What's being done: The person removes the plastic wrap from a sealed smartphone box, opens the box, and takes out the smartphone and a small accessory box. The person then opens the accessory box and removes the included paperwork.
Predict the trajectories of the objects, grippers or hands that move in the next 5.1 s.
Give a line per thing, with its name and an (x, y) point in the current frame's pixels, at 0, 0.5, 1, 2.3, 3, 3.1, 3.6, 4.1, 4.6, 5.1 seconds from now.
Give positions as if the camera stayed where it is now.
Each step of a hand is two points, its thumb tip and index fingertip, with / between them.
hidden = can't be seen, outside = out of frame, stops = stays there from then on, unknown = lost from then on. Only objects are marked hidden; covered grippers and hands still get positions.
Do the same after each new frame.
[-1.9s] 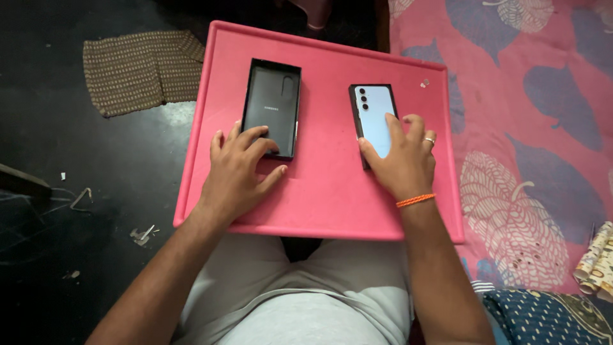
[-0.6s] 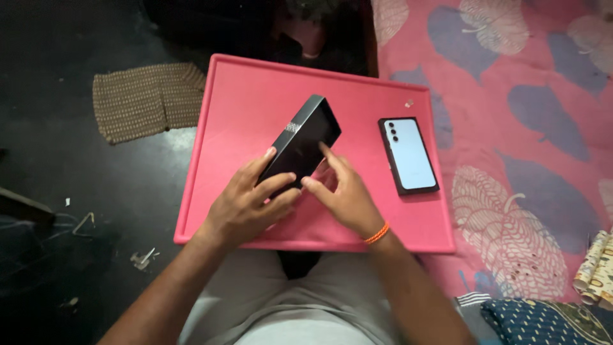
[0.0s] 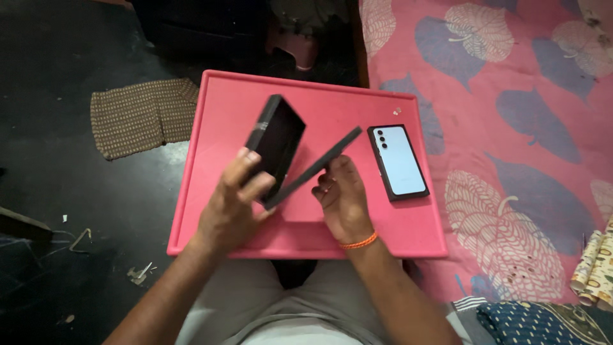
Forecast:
black box lid: (273, 144) (231, 142) (224, 143) stops
flat black accessory box: (314, 168) (369, 149) (364, 137) (320, 137) (330, 153) (331, 153) (325, 153) (325, 155) stops
left hand: (275, 204)/(272, 177) (247, 183)/(218, 147) (253, 192)/(219, 136) (311, 158)/(320, 109) (341, 184)/(332, 127) (338, 185)/(335, 129) (330, 185)/(333, 133) (330, 186)/(337, 136) (329, 189)/(336, 137) (327, 192)/(337, 137)
right hand: (338, 162)/(336, 162) (396, 149)/(383, 136) (400, 125)/(366, 120) (367, 143)/(364, 134) (365, 150)/(363, 145) (365, 153)/(364, 146) (353, 162)/(357, 145) (343, 171)/(346, 152) (346, 170)/(349, 154) (351, 169)/(352, 156)

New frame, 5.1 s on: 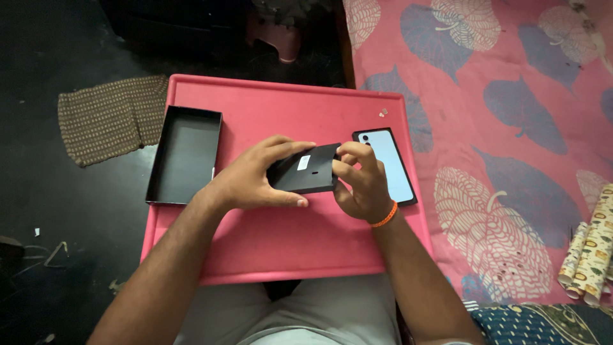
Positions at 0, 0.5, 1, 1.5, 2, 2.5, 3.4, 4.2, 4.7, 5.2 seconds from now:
flat black accessory box: (301, 169) (300, 173) (290, 167) (290, 162) (284, 153) (286, 155) (287, 157) (265, 147) (237, 151) (203, 148)
black card holder with paperwork: hidden hidden hidden hidden hidden hidden (332, 149) (338, 142) (336, 137) (340, 134)
white paper leaflet: hidden hidden hidden hidden hidden hidden hidden (341, 129) (349, 123) (355, 123)
left hand: (302, 207)/(313, 145) (300, 210)/(312, 146) (295, 205)/(303, 138) (297, 201)/(300, 130) (291, 181)/(296, 123) (288, 182)/(299, 126) (281, 186)/(289, 123) (265, 175)/(267, 113) (246, 184)/(233, 116) (215, 182)/(186, 115)
right hand: (331, 177)/(330, 165) (332, 174)/(342, 165) (329, 172)/(324, 156) (350, 170)/(342, 160) (331, 155)/(332, 147) (330, 155)/(332, 152) (333, 151)/(336, 158) (376, 132)/(374, 128) (372, 134)/(372, 125) (380, 132)/(379, 125)

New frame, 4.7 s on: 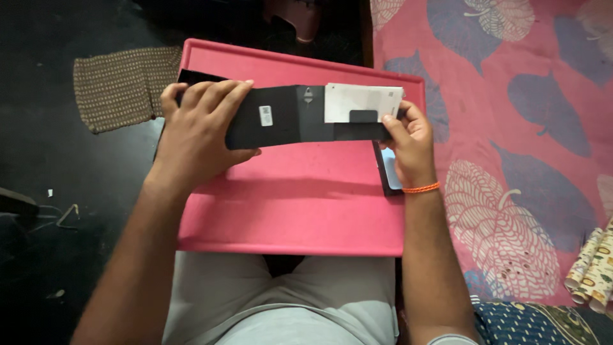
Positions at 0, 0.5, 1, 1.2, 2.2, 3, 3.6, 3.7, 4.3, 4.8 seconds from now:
flat black accessory box: (249, 117) (215, 113) (215, 113) (204, 112) stops
black card holder with paperwork: (350, 117) (353, 114) (328, 138) (327, 137) (305, 127) (310, 158) (313, 162) (313, 163) (311, 142) (310, 138)
white paper leaflet: (364, 102) (370, 101) (341, 123) (339, 123) (326, 127) (355, 206) (355, 206) (355, 206) (355, 206) (352, 190)
left hand: (255, 156)/(247, 84) (225, 152)/(199, 81) (238, 145)/(206, 80) (293, 166)/(277, 95) (286, 136)/(287, 126) (295, 140)/(298, 143) (295, 141)/(301, 145) (295, 142)/(300, 143) (307, 157)/(302, 138) (309, 161)/(309, 145)
right hand: (387, 115)/(387, 105) (395, 114)/(394, 107) (366, 129)/(373, 105) (362, 131)/(370, 105) (348, 133)/(345, 124) (338, 131)/(336, 124) (343, 128)/(342, 129) (342, 128)/(342, 129) (351, 136)/(356, 118) (353, 204)/(360, 182)

